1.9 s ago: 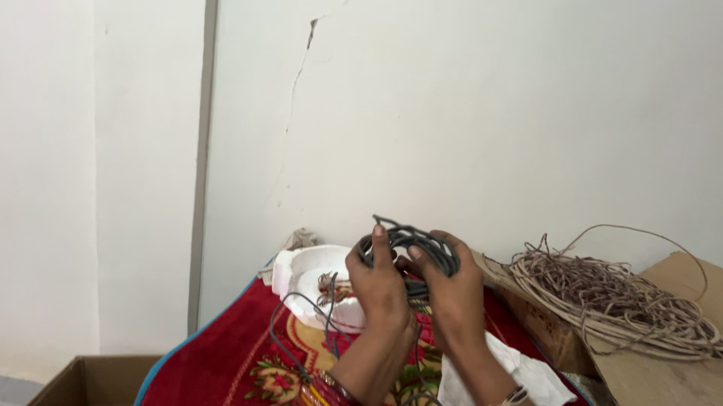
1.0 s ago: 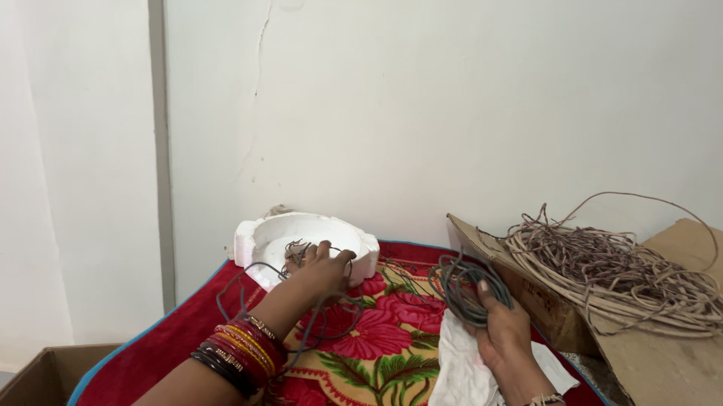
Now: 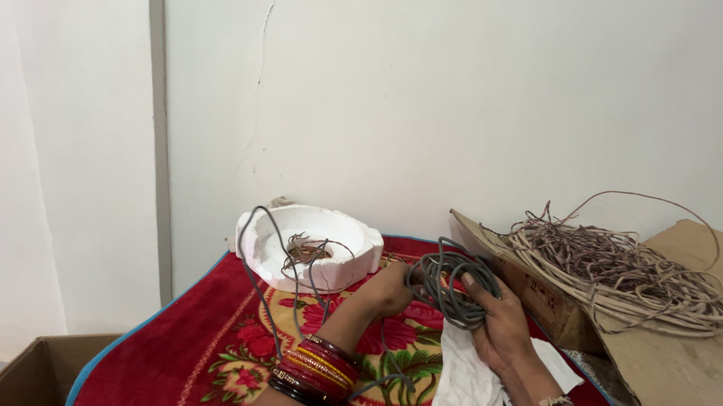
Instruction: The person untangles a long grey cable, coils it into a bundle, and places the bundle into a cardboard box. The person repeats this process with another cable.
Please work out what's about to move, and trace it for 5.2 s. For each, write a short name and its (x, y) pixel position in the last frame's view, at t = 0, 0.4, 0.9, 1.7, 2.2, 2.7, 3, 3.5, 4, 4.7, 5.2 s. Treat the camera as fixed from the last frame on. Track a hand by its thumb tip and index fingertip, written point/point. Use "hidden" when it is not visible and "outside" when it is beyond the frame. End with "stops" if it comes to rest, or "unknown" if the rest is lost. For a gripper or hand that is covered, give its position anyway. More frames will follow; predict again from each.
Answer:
coiled grey cable bundle: (455, 286) (453, 299) (461, 299) (447, 318) (443, 314) (436, 314) (435, 312) (445, 306) (455, 288) (443, 285) (435, 281)
left hand: (423, 293)/(430, 292) (417, 250)/(426, 237) (439, 290)/(439, 284) (439, 308)/(441, 314) (434, 290)/(442, 288) (438, 278)/(437, 270) (433, 271)/(432, 269) (428, 276)/(432, 265) (430, 271)/(429, 262) (419, 278)/(424, 270) (415, 277)/(408, 290)
right hand: (472, 277)/(465, 270) (457, 287)/(459, 275) (460, 285)/(457, 270) (448, 297)/(437, 288) (447, 293)/(438, 285) (437, 296)/(433, 281) (437, 297)/(432, 282) (434, 290)/(435, 277) (441, 286)/(454, 273) (435, 288)/(448, 274) (438, 295)/(440, 274)

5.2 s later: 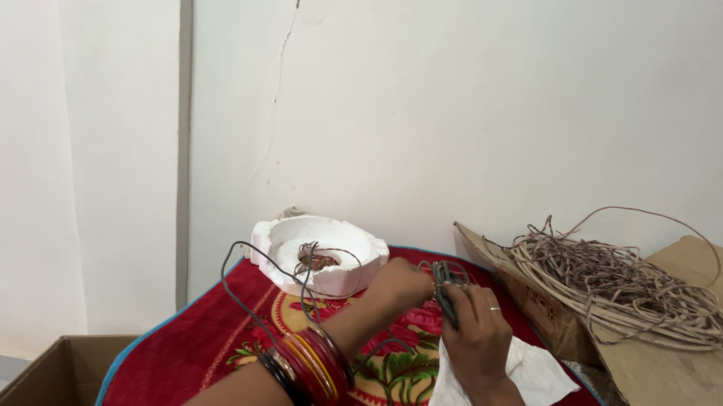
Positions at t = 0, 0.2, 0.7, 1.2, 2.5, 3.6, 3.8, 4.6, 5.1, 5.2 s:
coiled grey cable bundle: (446, 291) (449, 290) (461, 303) (460, 301) (86, 348) hidden hidden hidden hidden hidden
loose grey cable: (268, 299) (268, 299) (268, 299) (268, 299) (268, 299) (268, 299) (254, 257) (390, 211) (431, 196) (440, 204)
left hand: (427, 287)/(420, 300) (432, 281)/(433, 296) (439, 298)/(447, 280) (441, 299)/(436, 283) (50, 306)/(55, 323) (131, 263)/(153, 237) (263, 268)/(274, 242) (324, 155)/(322, 179) (397, 206)/(387, 132) (413, 213)/(406, 129)
right hand: (449, 305)/(452, 284) (448, 301)/(451, 282) (444, 305)/(459, 284) (445, 301)/(459, 285) (89, 332)/(133, 300) (142, 282)/(134, 250) (270, 264)/(275, 231) (424, 202)/(438, 232) (454, 154)/(435, 161) (450, 157)/(436, 171)

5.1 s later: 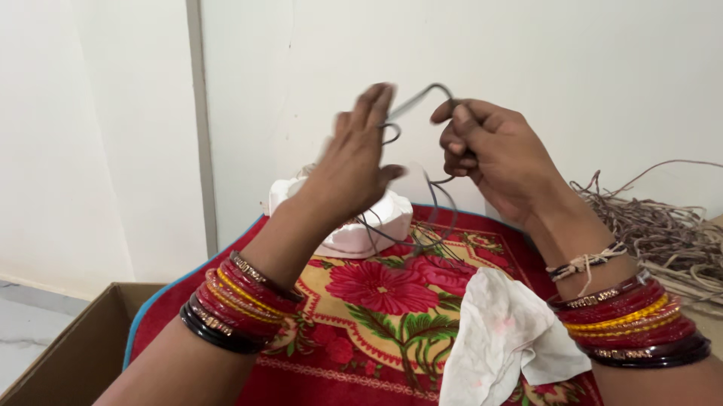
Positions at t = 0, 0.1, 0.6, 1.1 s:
loose grey cable: (418, 158) (428, 168) (376, 200) (363, 183)
left hand: (397, 174)/(383, 88) (412, 181)/(401, 82) (372, 152)/(379, 153) (261, 142)/(280, 152)
right hand: (458, 110)/(437, 120) (455, 114)/(441, 132) (396, 160)/(409, 185) (454, 187)/(446, 209)

